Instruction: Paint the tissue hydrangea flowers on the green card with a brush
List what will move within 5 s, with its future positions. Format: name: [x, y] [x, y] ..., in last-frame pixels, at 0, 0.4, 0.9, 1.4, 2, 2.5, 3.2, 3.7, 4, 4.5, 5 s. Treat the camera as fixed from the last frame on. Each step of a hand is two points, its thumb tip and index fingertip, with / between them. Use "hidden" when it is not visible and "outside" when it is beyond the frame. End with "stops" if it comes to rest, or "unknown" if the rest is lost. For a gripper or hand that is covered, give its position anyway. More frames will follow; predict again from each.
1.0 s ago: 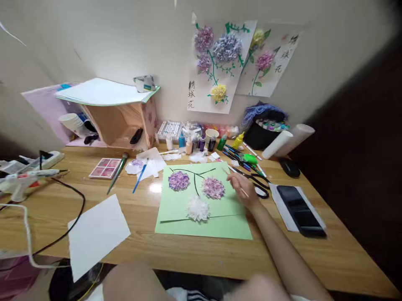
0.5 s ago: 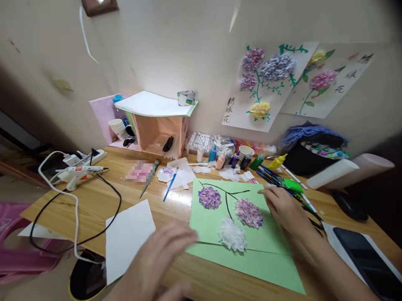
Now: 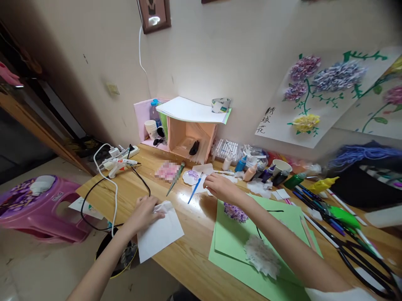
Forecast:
white tissue sheet: [160, 231] [168, 171] [180, 159] [236, 143] [234, 148] stops
blue paint bottle: [241, 165] [241, 165] [241, 165] [241, 165] [241, 165] [240, 163] [259, 176] [258, 224] [240, 212] [250, 207] [239, 202]
flower-shaped paint palette: [191, 177] [191, 177] [191, 177] [191, 177] [191, 177] [191, 177] [194, 170] [212, 193] [211, 191] [209, 197] [209, 202]
left hand: [164, 214]/[159, 211] [163, 164]/[160, 162] [180, 150]/[178, 150] [214, 159]/[207, 156] [219, 187]/[218, 185] [199, 181]/[196, 176] [201, 175]/[189, 162] [221, 199]/[212, 189] [208, 184]/[207, 188] [208, 195]/[207, 191] [208, 217]/[213, 189]
right hand: [209, 186]/[206, 190] [218, 185]/[214, 188] [223, 185]/[219, 178] [247, 143]/[245, 143] [253, 151]/[254, 149] [243, 157]/[246, 153] [270, 165]/[264, 163] [245, 211]/[245, 211] [235, 217]/[232, 209] [242, 207]/[248, 201] [230, 204]/[237, 196]

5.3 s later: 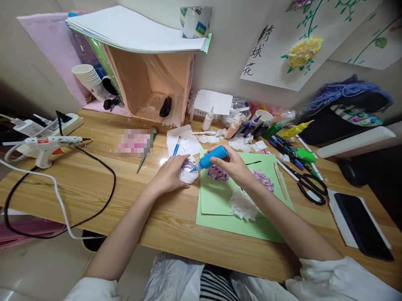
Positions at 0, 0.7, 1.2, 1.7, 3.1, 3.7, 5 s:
blue paint bottle: [212, 157] [201, 158] [199, 159] stops
left hand: [189, 187]/[192, 157] [202, 166]/[202, 152] [202, 163]/[201, 154] [201, 163]/[201, 155] [197, 163]/[198, 158] [196, 164]/[197, 159] [194, 164]/[196, 160]
right hand: [208, 158]/[211, 153] [196, 164]/[198, 161] [197, 164]/[200, 163] [196, 163]/[199, 163] [192, 167]/[201, 162] [192, 166]/[201, 163] [191, 166]/[201, 166]

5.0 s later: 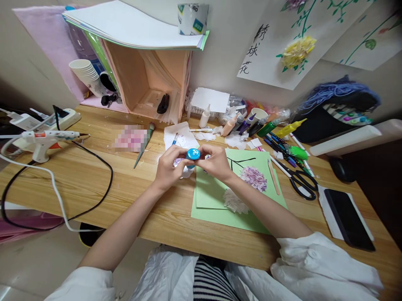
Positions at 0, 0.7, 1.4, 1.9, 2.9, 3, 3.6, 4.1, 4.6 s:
right hand: [186, 161]/[196, 161] [187, 162]/[199, 162] [187, 161]/[198, 161] [190, 161]/[195, 157] [192, 158]/[198, 151] [192, 158]/[196, 151] [193, 159]/[195, 157] [197, 160]/[196, 158] [197, 160]/[196, 160]

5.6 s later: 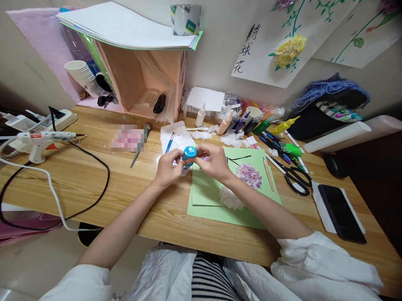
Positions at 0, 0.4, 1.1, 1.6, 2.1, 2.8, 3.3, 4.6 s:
left hand: [185, 160]/[184, 163] [183, 159]/[183, 161] [188, 158]/[188, 158] [187, 157]/[189, 156] [190, 163]/[188, 157] [187, 160]/[189, 156] [184, 159]/[188, 157] [182, 160]/[184, 160]
right hand: [191, 158]/[191, 159] [189, 157]/[188, 157] [190, 157]/[191, 153] [188, 158]/[187, 148] [186, 162]/[188, 151] [187, 160]/[190, 156] [188, 155]/[190, 154] [191, 158]/[191, 157]

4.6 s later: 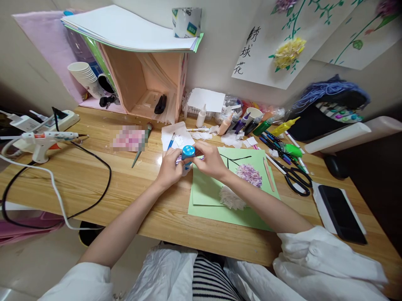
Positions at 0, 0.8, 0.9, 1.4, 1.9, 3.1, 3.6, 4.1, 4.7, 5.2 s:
blue paint bottle: [188, 154] [191, 153] [193, 153] [204, 149] [212, 147] [298, 101] hidden hidden hidden [377, 88]
left hand: [183, 160]/[185, 160] [189, 159]/[189, 159] [191, 159]/[191, 158] [158, 137]/[169, 137] [152, 137]/[167, 138] [303, 108]/[296, 101] unknown
right hand: [192, 158]/[191, 157] [193, 157]/[194, 156] [191, 158]/[194, 155] [202, 148]/[206, 148] [215, 145]/[215, 146] [344, 169]/[326, 168] [349, 178]/[330, 178] [346, 177]/[328, 177] [335, 163]/[313, 163] [287, 99]/[283, 99]

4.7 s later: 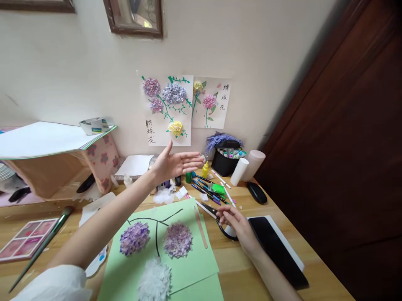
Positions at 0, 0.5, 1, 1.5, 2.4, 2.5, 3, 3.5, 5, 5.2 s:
white paint bottle: [128, 181] [128, 181] [128, 181] [128, 181] [129, 183] [129, 184] [114, 203] [98, 231] [92, 243] [94, 242]
left hand: [174, 137]/[200, 155] [167, 164]/[191, 181] [174, 201]/[186, 188] [160, 196]/[173, 191] [130, 182]/[124, 179] [132, 181]/[128, 178] [98, 203]/[106, 199] [78, 252]/[90, 226] [88, 254]/[90, 246] [88, 255]/[89, 249]
right hand: [223, 209]/[218, 210] [188, 158]/[188, 158] [187, 168]/[188, 166] [186, 168]/[186, 166] [182, 166]/[181, 164] [183, 161]/[183, 160] [126, 215]/[130, 212] [88, 236]/[106, 223] [74, 259]/[89, 240] [74, 260]/[91, 242]

